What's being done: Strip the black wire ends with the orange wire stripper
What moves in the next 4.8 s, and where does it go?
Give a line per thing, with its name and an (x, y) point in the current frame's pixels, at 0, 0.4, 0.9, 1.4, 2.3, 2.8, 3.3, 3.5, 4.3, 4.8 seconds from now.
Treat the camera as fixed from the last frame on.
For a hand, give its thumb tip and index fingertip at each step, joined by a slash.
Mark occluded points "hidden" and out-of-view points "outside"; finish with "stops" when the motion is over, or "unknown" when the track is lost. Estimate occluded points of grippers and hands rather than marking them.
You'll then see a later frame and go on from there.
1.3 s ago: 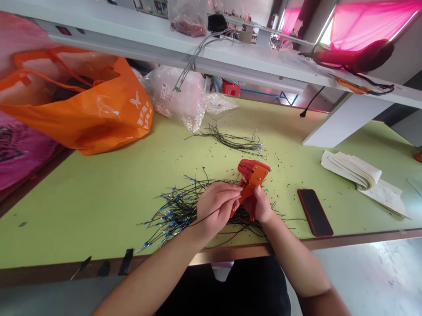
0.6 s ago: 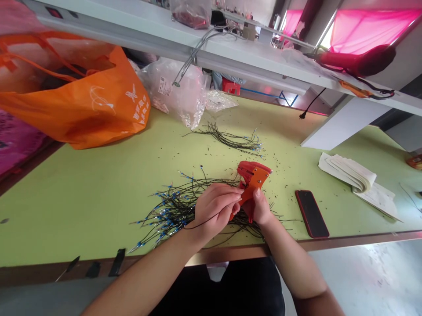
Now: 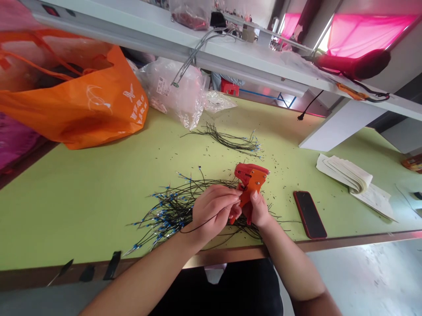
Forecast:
orange wire stripper: (251, 186) (250, 186) (263, 180) (296, 175) (304, 178) (308, 171) (300, 169) (294, 168) (275, 167) (266, 167)
black wire with blue tip: (206, 222) (205, 221) (207, 213) (221, 188) hidden hidden hidden hidden hidden hidden
black wire with blue tip: hidden hidden hidden hidden hidden hidden hidden (237, 107) (222, 101) (193, 75)
left hand: (232, 198)/(239, 201) (230, 197)/(237, 200) (231, 196)/(235, 198) (246, 187)/(239, 187) (227, 210)/(229, 204) (235, 156)/(235, 159) unknown
right hand: (254, 191)/(237, 204) (254, 192)/(239, 207) (269, 184)/(251, 196) (315, 177)/(284, 182) (323, 177)/(292, 179) (324, 171)/(298, 172) (313, 168)/(290, 170) (305, 168)/(283, 169) (276, 163)/(267, 166) (265, 161)/(259, 165)

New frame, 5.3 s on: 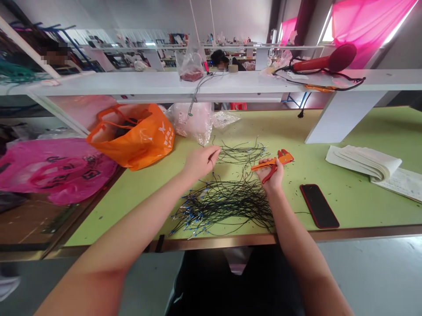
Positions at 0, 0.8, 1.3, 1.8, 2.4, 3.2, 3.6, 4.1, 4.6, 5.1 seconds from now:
orange wire stripper: (276, 162) (283, 163) (281, 163) (271, 163) (267, 161) (266, 141) (275, 128) (276, 150) (268, 184) (299, 189)
black wire with blue tip: (212, 156) (231, 143) (242, 152) (213, 171) (132, 223) (114, 246) (121, 250) (110, 250) (121, 260) (133, 252)
black wire with blue tip: hidden hidden hidden hidden hidden (253, 156) (262, 153) (261, 158) (260, 187) (261, 181)
left hand: (218, 152)/(220, 153) (233, 141)/(234, 141) (242, 154)/(242, 151) unknown
right hand: (276, 159)/(272, 162) (285, 159)/(280, 161) (283, 159)/(278, 162) (271, 160)/(268, 163) (265, 158)/(264, 160) (265, 134)/(265, 138) (279, 118)/(276, 122) (268, 156)/(274, 154) (272, 189)/(268, 185) (276, 183)/(281, 185)

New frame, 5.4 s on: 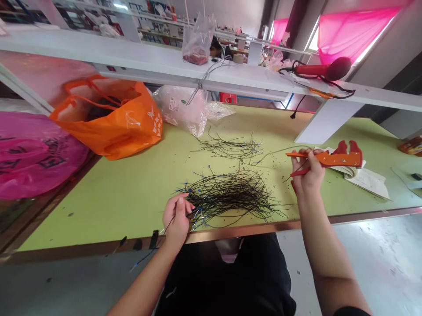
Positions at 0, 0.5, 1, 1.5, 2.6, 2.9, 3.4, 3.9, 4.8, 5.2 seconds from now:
orange wire stripper: (328, 160) (262, 178) (257, 180) (293, 166) (256, 161) (243, 158) (242, 162) (236, 167) (246, 141) (238, 143)
black wire with blue tip: (164, 233) (160, 235) (179, 236) (181, 236) (181, 235) stops
black wire with blue tip: (280, 151) (246, 184) (252, 187) (273, 172) (243, 172) (239, 170) (239, 173) (242, 158) (243, 147) hidden
left hand: (182, 199)/(187, 197) (174, 201)/(179, 199) (192, 203)/(198, 201) (193, 202)/(200, 200) stops
right hand: (306, 153)/(313, 154) (252, 186)/(252, 184) (260, 186)/(260, 184) (286, 175)/(288, 175) (254, 171)/(257, 171) (247, 166)/(245, 165) (248, 167)/(246, 166) (243, 170)/(240, 167) (251, 146)/(249, 146) (240, 151)/(241, 150)

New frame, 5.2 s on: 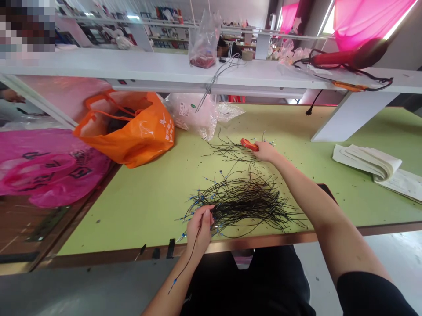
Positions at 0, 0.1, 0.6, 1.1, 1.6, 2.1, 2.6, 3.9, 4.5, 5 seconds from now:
orange wire stripper: (250, 146) (250, 155) (257, 174) (274, 170) (280, 170) (280, 169) (264, 181) (260, 184) (260, 185) (302, 166)
black wire with blue tip: (194, 245) (195, 245) (161, 233) (168, 197) (186, 187) (228, 186) (217, 191) (217, 194) (216, 191) (187, 194)
left hand: (208, 210)/(214, 208) (208, 210)/(214, 208) (180, 202)/(183, 201) (185, 170)/(185, 172) (205, 168)/(206, 164) (259, 181)/(255, 179) (238, 175)/(241, 175) (239, 174)/(238, 173) (239, 173)/(231, 173) (215, 163)/(209, 165)
right hand: (252, 154)/(253, 153) (252, 162)/(254, 161) (259, 180)/(262, 179) (264, 176)/(263, 177) (264, 175)/(267, 173) (263, 174)/(264, 173) (264, 184)/(256, 192) (256, 186)/(256, 197) (253, 190)/(256, 198) (316, 160)/(294, 168)

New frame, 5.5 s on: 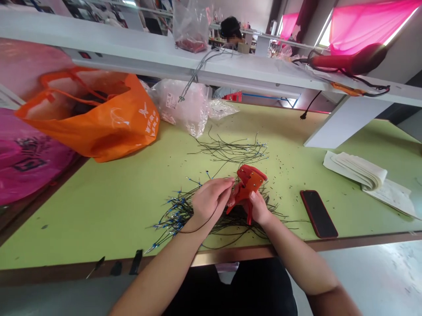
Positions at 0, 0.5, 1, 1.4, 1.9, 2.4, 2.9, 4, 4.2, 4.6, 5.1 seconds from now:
orange wire stripper: (248, 187) (252, 185) (255, 186) (255, 187) (259, 190) (253, 194) (251, 193) (253, 189) (277, 185) (263, 183) (253, 184)
black wire with blue tip: (207, 220) (213, 227) (203, 215) (204, 211) (196, 206) (197, 215) (197, 211) (197, 205) (178, 192) (205, 217) (209, 220)
left hand: (229, 186)/(234, 183) (235, 192)/(242, 190) (230, 184)/(227, 183) (230, 183)/(227, 182) (226, 185)/(225, 184) (223, 183)/(225, 185) (223, 184)/(226, 185) (216, 177)/(220, 181) (193, 169)/(196, 173) (226, 182)/(229, 180) (228, 187)/(234, 184)
right hand: (251, 192)/(236, 195) (254, 188)/(238, 185) (268, 184)/(245, 195) (268, 185)/(244, 198) (274, 181)/(254, 203) (266, 192)/(246, 209) (259, 194)/(244, 209) (260, 197)/(246, 205) (301, 182)/(276, 193) (276, 186)/(252, 191) (263, 187)/(242, 194)

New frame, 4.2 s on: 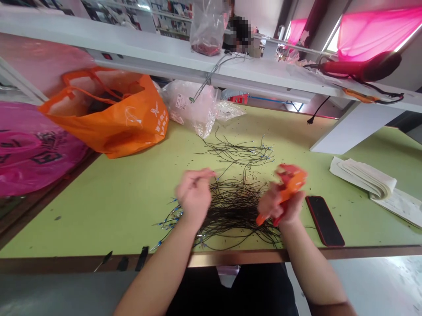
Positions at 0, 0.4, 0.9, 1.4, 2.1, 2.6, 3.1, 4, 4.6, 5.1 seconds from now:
orange wire stripper: (286, 190) (272, 187) (261, 188) (260, 187) (261, 188) (261, 189) (277, 183) (305, 174) (318, 174) (315, 173)
black wire with blue tip: (188, 191) (213, 218) (218, 221) (222, 229) (224, 231) (223, 230) (217, 220) (251, 214) hidden hidden
left hand: (203, 169)/(206, 173) (234, 183)/(237, 182) (236, 189)/(242, 186) (242, 195)/(249, 194) (246, 199)/(254, 199) (245, 198)/(250, 198) (241, 192)/(241, 191) (269, 201)/(277, 211) (220, 208)/(219, 208) (225, 176)/(222, 176)
right hand: (311, 188)/(284, 198) (286, 190)/(260, 194) (271, 191)/(249, 197) (270, 189)/(246, 195) (268, 190)/(247, 195) (265, 192)/(252, 203) (290, 184)/(264, 190) (327, 170)/(296, 170) (337, 170)/(310, 168) (333, 169)/(308, 167)

